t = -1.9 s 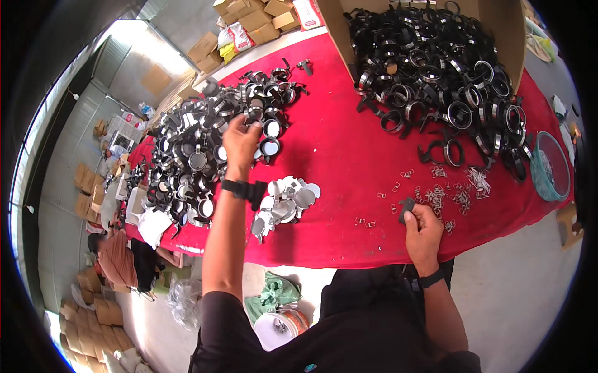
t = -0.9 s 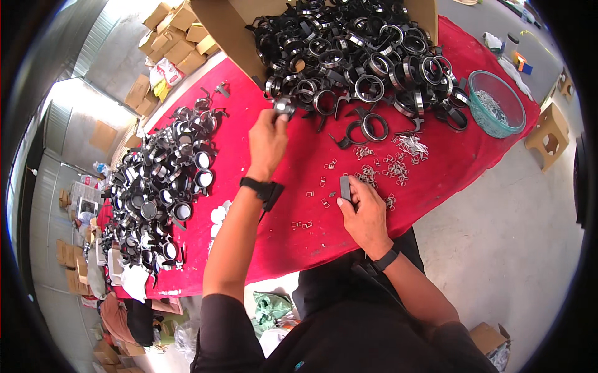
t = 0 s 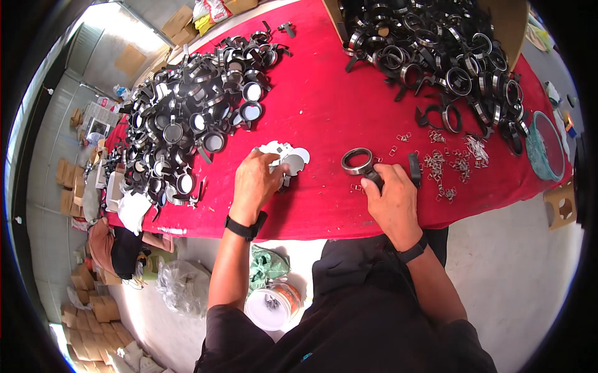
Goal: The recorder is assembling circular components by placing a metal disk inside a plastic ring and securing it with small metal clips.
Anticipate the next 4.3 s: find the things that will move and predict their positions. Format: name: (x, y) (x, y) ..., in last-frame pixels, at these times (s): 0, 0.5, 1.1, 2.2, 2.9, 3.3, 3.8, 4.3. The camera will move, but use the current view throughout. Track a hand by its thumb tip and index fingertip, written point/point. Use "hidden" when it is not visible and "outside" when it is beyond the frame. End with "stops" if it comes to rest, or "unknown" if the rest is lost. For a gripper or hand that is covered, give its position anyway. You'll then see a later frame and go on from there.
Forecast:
black handled ring with steel rim: (358, 161) (363, 160) (366, 162) (363, 165) (368, 161) stops
round metal disk with tab: (292, 164) (287, 161) (292, 154) (354, 143) (367, 157) stops
left hand: (284, 167)/(276, 154) (291, 172)/(284, 160) (289, 146)/(281, 154) (352, 147)/(353, 159) (366, 176)/(354, 147) (372, 173)/(361, 150) stops
right hand: (368, 182)/(377, 168) (369, 190)/(382, 175) (375, 188)/(390, 171) (370, 170)/(372, 154) (378, 169)/(379, 161) (382, 169)/(382, 162) stops

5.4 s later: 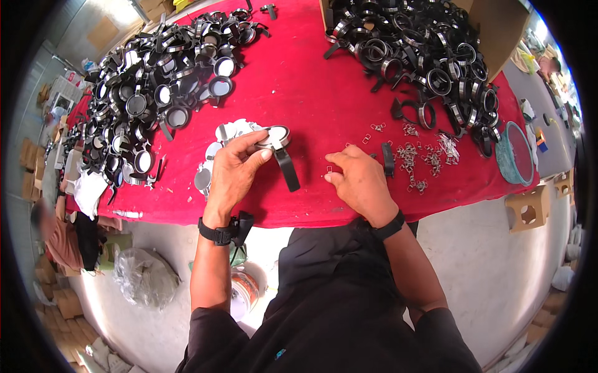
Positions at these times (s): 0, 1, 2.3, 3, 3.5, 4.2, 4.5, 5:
black handled ring with steel rim: (275, 141) (325, 151) (325, 151) (331, 152) (332, 148) (331, 148) (330, 149) (323, 152)
round metal disk with tab: (274, 136) (327, 148) (327, 148) (332, 147) (333, 145) (331, 144) (331, 145) (325, 147)
small metal pin: hidden (344, 161) hidden (334, 164) (330, 161) hidden hidden hidden
left hand: (268, 155)/(265, 136) (290, 206)/(299, 152) (304, 190)/(295, 141) (326, 186)/(323, 143) (325, 164)/(325, 146) (322, 162)/(322, 146) (322, 163)/(323, 145) (313, 168)/(317, 150)
right hand: (332, 174)/(331, 159) (350, 166)/(353, 163) (350, 171)/(346, 168) (344, 165)/(340, 160) (342, 164)/(337, 159) (352, 164)/(351, 158) (415, 181)/(417, 174) (466, 178)/(469, 173)

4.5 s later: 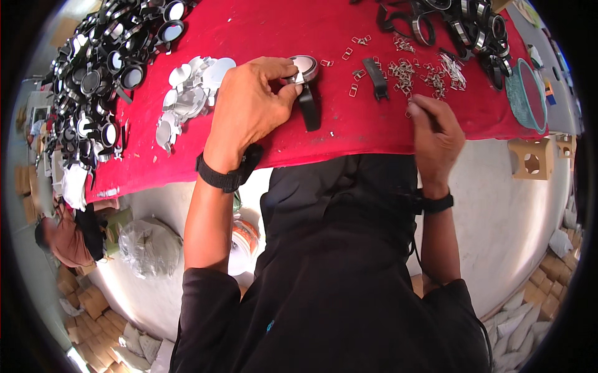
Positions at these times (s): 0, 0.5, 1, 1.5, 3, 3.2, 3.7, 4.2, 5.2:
small metal pin: hidden hidden (458, 95) hidden (301, 88) (301, 90) (298, 89) hidden hidden
left hand: (292, 88)/(293, 67) (282, 95)/(285, 73) (279, 96)/(282, 73) (285, 92)/(285, 73) (288, 95)/(288, 75) (289, 95)/(287, 75) (288, 94)/(287, 73) (281, 94)/(283, 72) (287, 94)/(289, 71)
right hand: (414, 106)/(416, 97) (475, 110)/(477, 104) (459, 98)/(464, 101) (464, 102)/(467, 99) (308, 82)/(306, 88) (308, 85)/(305, 91) (305, 82)/(304, 89) (304, 81)/(304, 90) (306, 98)/(308, 84)

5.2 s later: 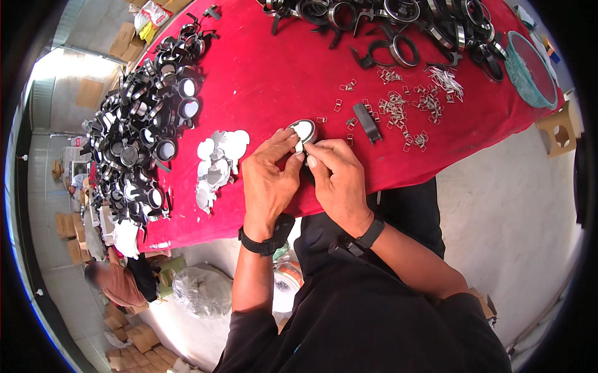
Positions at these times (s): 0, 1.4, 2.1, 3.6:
dark gray rectangular block tool: (367, 122) (330, 114) (323, 125) (356, 123)
left hand: (295, 154)/(293, 133) (318, 173)/(304, 126) (327, 153)/(312, 121) (359, 64)/(353, 38)
right hand: (310, 157)/(309, 144) (337, 126)/(341, 113) (319, 147)/(323, 121) (362, 130)/(365, 123)

